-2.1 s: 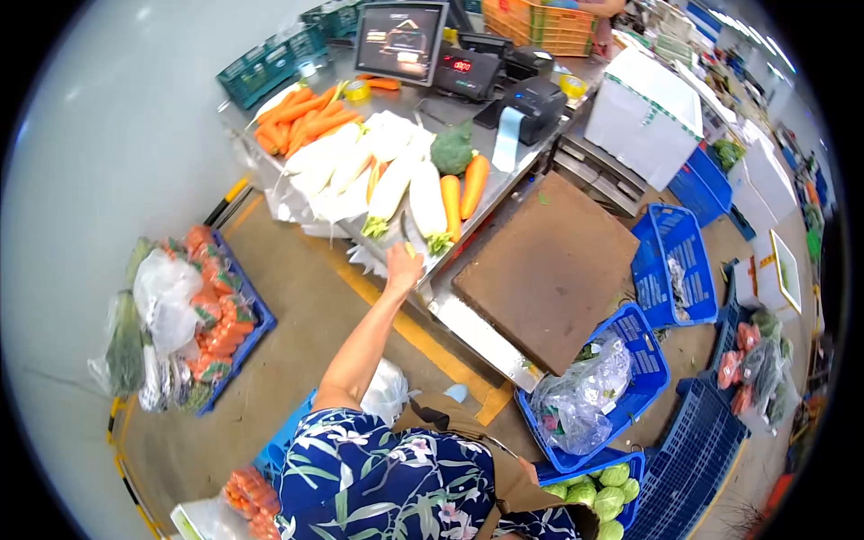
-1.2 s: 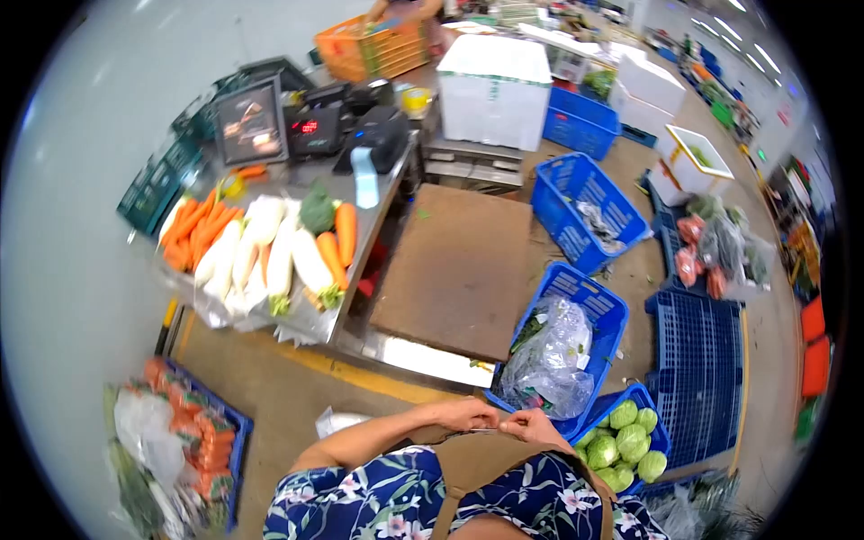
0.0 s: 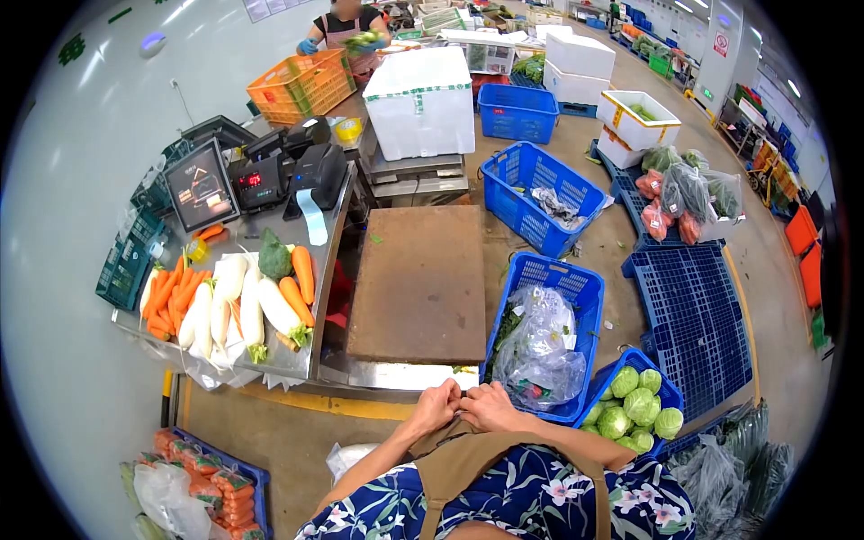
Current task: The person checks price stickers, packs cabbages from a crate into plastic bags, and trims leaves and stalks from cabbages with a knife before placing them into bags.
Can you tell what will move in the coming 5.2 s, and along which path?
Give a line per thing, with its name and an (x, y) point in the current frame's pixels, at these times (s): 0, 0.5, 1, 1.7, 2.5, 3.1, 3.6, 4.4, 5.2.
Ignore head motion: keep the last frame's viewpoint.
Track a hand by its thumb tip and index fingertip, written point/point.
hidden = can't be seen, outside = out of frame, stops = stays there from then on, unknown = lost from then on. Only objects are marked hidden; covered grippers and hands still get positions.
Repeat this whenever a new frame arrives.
strip of red-bordered price stickers: hidden hidden (469, 341) (439, 355) (366, 317) (282, 273) (290, 274) stops
left hand: (458, 401)/(454, 395) (457, 406)/(453, 401) (433, 354)/(443, 350) (413, 361)/(413, 355) (354, 360)/(353, 355) (274, 317)/(278, 312) (269, 371)/(273, 369) (284, 364)/(287, 357) (276, 394)/(258, 389)
right hand: (464, 417)/(463, 408) (463, 414)/(462, 411) (492, 332)/(490, 332) (468, 328)/(446, 347) (367, 302)/(371, 281) (285, 261)/(287, 246) (294, 265)/(293, 259) (355, 351)/(355, 351) (350, 355)/(351, 356)

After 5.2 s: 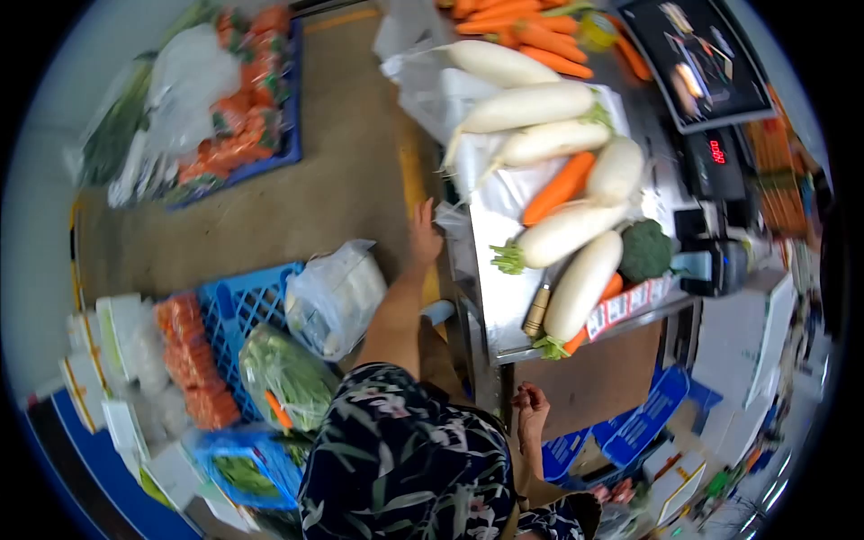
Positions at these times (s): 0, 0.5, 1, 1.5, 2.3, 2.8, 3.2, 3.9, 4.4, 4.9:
translucent plastic bag: hidden hidden (498, 420) (472, 537) (432, 515) (407, 515) (431, 532) (515, 460) (505, 439) (507, 441)
green cabbage: hidden hidden (412, 510) (412, 510) (412, 514) (413, 514) (442, 521) (560, 439) (563, 430) (563, 430)
left hand: (431, 229)/(428, 200) (442, 287)/(437, 277) (444, 444)/(445, 436) (474, 536)/(476, 528) (436, 518)/(440, 514) (413, 520)/(419, 512) (440, 530)/(461, 520) (549, 457)/(553, 428) (537, 434)/(542, 405) (538, 437)/(552, 405)
right hand: (523, 391)/(522, 388) (530, 398)/(528, 393) (506, 447)/(499, 434) outside/(472, 538) (415, 524)/(397, 521) (415, 523)/(404, 521) (439, 530)/(439, 519) (576, 443)/(574, 434) (582, 441)/(586, 437) (582, 447)/(578, 442)

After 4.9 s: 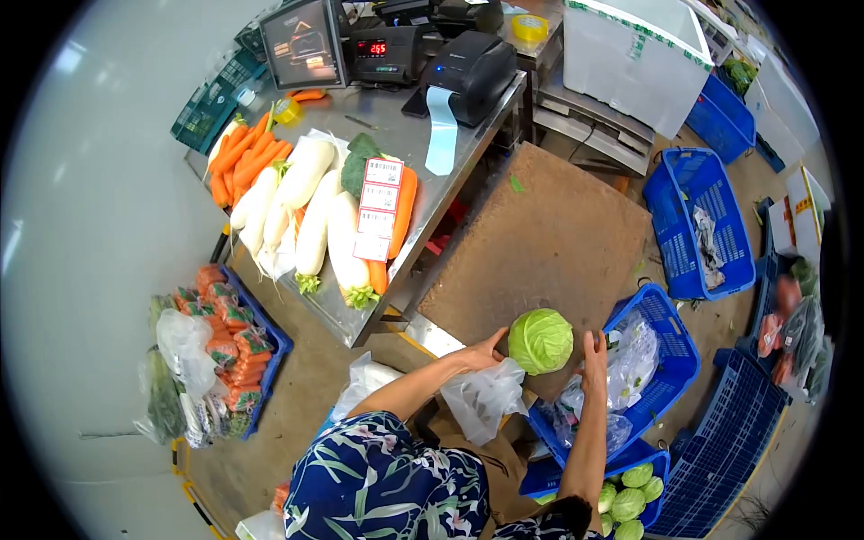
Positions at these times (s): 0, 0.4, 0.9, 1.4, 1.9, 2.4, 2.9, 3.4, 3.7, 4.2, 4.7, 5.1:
translucent plastic bag: (483, 398) (510, 410) (573, 519) (583, 503) (588, 505) (581, 515) (511, 421) (482, 416) (482, 418) (489, 415) (534, 443) (579, 516)
green cabbage: (540, 340) (562, 366) (558, 524) (552, 529) stops
green cabbage: (599, 499) (599, 499) (599, 499) (599, 499) (601, 505) (608, 494) (546, 355) (548, 363) (554, 361) (554, 361) (593, 404) (611, 512)
left hand: (507, 370)/(508, 331) (536, 393)/(542, 350) (590, 514)/(600, 508) (600, 509)/(610, 491) (602, 514)/(609, 496) (604, 510)/(617, 479) (537, 387)/(521, 341) (514, 387)/(502, 337) (515, 390)/(504, 340) (526, 388)/(515, 338) (566, 427)/(580, 378) (602, 521)/(614, 495)
right hand: (588, 333)/(600, 331) (585, 368)/(585, 353) outside/(564, 530) (580, 536)/(576, 539) (602, 519)/(597, 519) (616, 508)/(615, 504) (564, 369)/(582, 354) (572, 356)/(593, 343) (584, 360)/(603, 350) (594, 367)/(605, 358) (618, 409)/(611, 395) (618, 521)/(616, 512)

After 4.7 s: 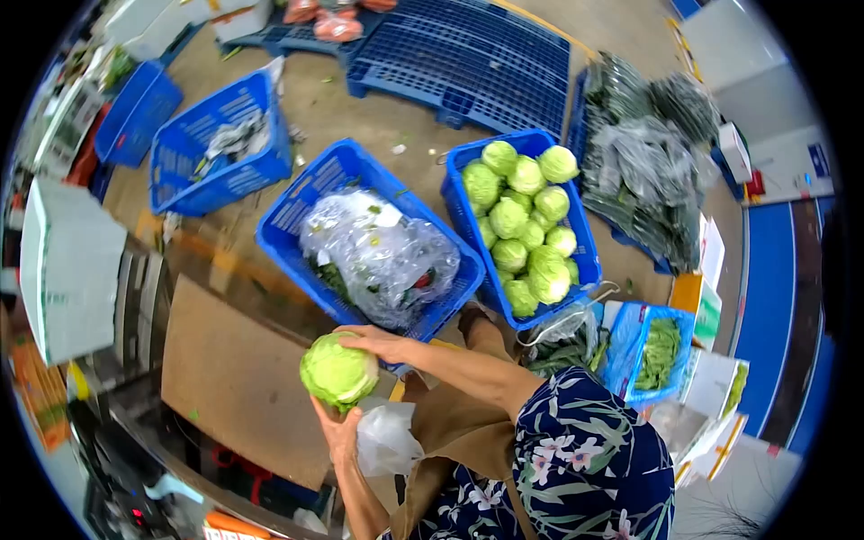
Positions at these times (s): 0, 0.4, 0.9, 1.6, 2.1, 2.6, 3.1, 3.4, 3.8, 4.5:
translucent plastic bag: (386, 436) (507, 311) (513, 239) (538, 201) (423, 357) (354, 447) (372, 446) (371, 443) (369, 440) (368, 455)
green cabbage: (339, 370) (513, 240) (540, 221) hidden hidden hidden hidden hidden hidden hidden
pale green cabbage: (558, 165) (558, 165) (558, 165) (541, 175) (371, 291) (287, 409) (296, 414) (306, 414) (295, 431) (291, 426)
left hand: (361, 410)/(315, 388) (520, 264)/(488, 246) (536, 218)/(520, 211) (535, 165)/(523, 164) (378, 316)/(342, 312) (300, 438)/(292, 424) (315, 454)/(325, 444) (321, 456)/(334, 447) (320, 457)/(334, 450) (366, 469)/(332, 479)
right hand: (339, 339)/(332, 338) (529, 220)/(517, 223) (562, 186)/(572, 191) (569, 172)/(568, 168) (370, 272)/(355, 258) (273, 420)/(255, 390) (288, 422)/(261, 382) (295, 420)/(265, 382) (303, 434)/(263, 406) (323, 423)/(319, 422)

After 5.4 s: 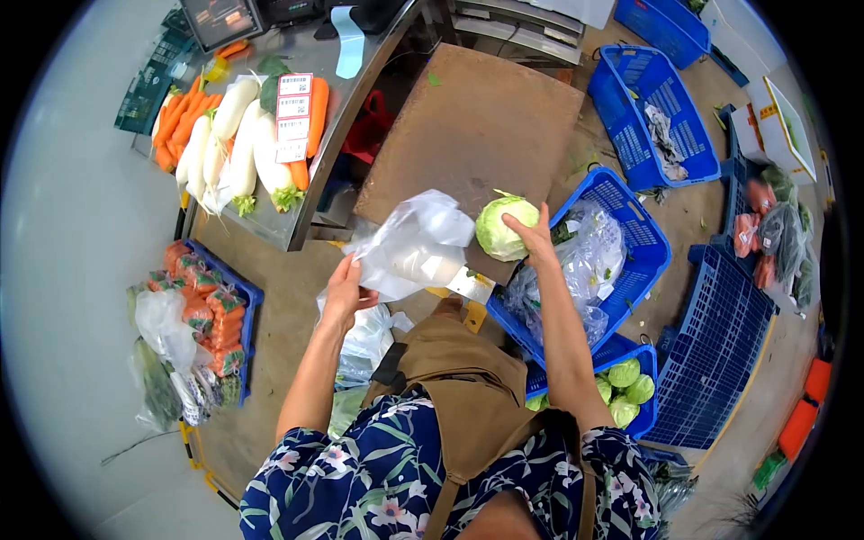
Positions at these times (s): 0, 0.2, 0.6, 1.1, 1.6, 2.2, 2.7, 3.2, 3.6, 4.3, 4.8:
translucent plastic bag: (416, 244) (418, 221) (471, 203) (489, 175) (498, 167) (439, 186) (453, 179) (492, 182) (526, 212) (504, 186) (479, 199)
pale green cabbage: (506, 227) (518, 230) (556, 266) (520, 229) (523, 209) (467, 187) (460, 181) (480, 185) (518, 207) (498, 196) (466, 203)
left hand: (359, 263)/(363, 255) (381, 240)/(374, 229) (454, 212)/(458, 204) (479, 223)/(480, 205) (483, 221)/(479, 215) (434, 210)/(440, 202) (400, 176)/(411, 171) (425, 190)/(440, 191) (490, 194)/(500, 178) (475, 192)/(485, 179) (432, 173)/(432, 172)
right hand: (510, 217)/(548, 201) (528, 226)/(546, 214) (590, 274)/(568, 248) (534, 238)/(546, 219) (542, 217)/(546, 200) (499, 174)/(529, 165) (498, 147)/(492, 158) (557, 126)/(560, 141) (601, 267)/(580, 242) (485, 162)/(475, 148) (472, 195)/(475, 189)

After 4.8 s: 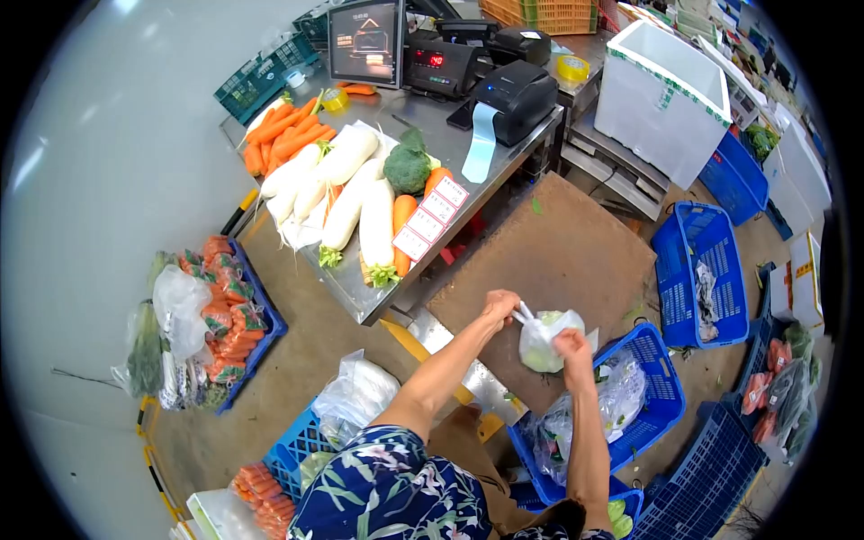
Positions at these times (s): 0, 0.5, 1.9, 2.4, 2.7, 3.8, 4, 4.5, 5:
strip of red-bordered price stickers: (431, 217) (431, 217) (431, 217) (437, 217) (503, 268) (505, 419) (507, 418) (510, 417) (535, 463)
translucent plastic bag: (551, 339) (547, 349) (536, 351) (545, 359) (548, 359) (561, 359) (561, 359) (563, 360) (570, 381)
pale green cabbage: (544, 343) (550, 346) (535, 350) (543, 357) (548, 357) (561, 355) (561, 355) (566, 357) (572, 377)
single price sticker: hidden hidden hidden hidden hidden (608, 358) (581, 352) (584, 358) (591, 382)
left hand: (520, 303)/(519, 302) (539, 294)/(535, 297) (512, 316)/(511, 307) (437, 206)/(427, 197) (498, 267)/(498, 258) (495, 419)/(508, 408) (493, 418)/(505, 407) (498, 416)/(508, 406) (525, 455)/(536, 448)
right hand: (556, 340)/(558, 334) (558, 359)/(559, 362) (531, 376)/(539, 376) (557, 368)/(570, 363) (563, 351)/(577, 340) (600, 368)/(605, 366) (580, 374)/(591, 362) (544, 386)/(563, 373) (561, 416)/(581, 397)

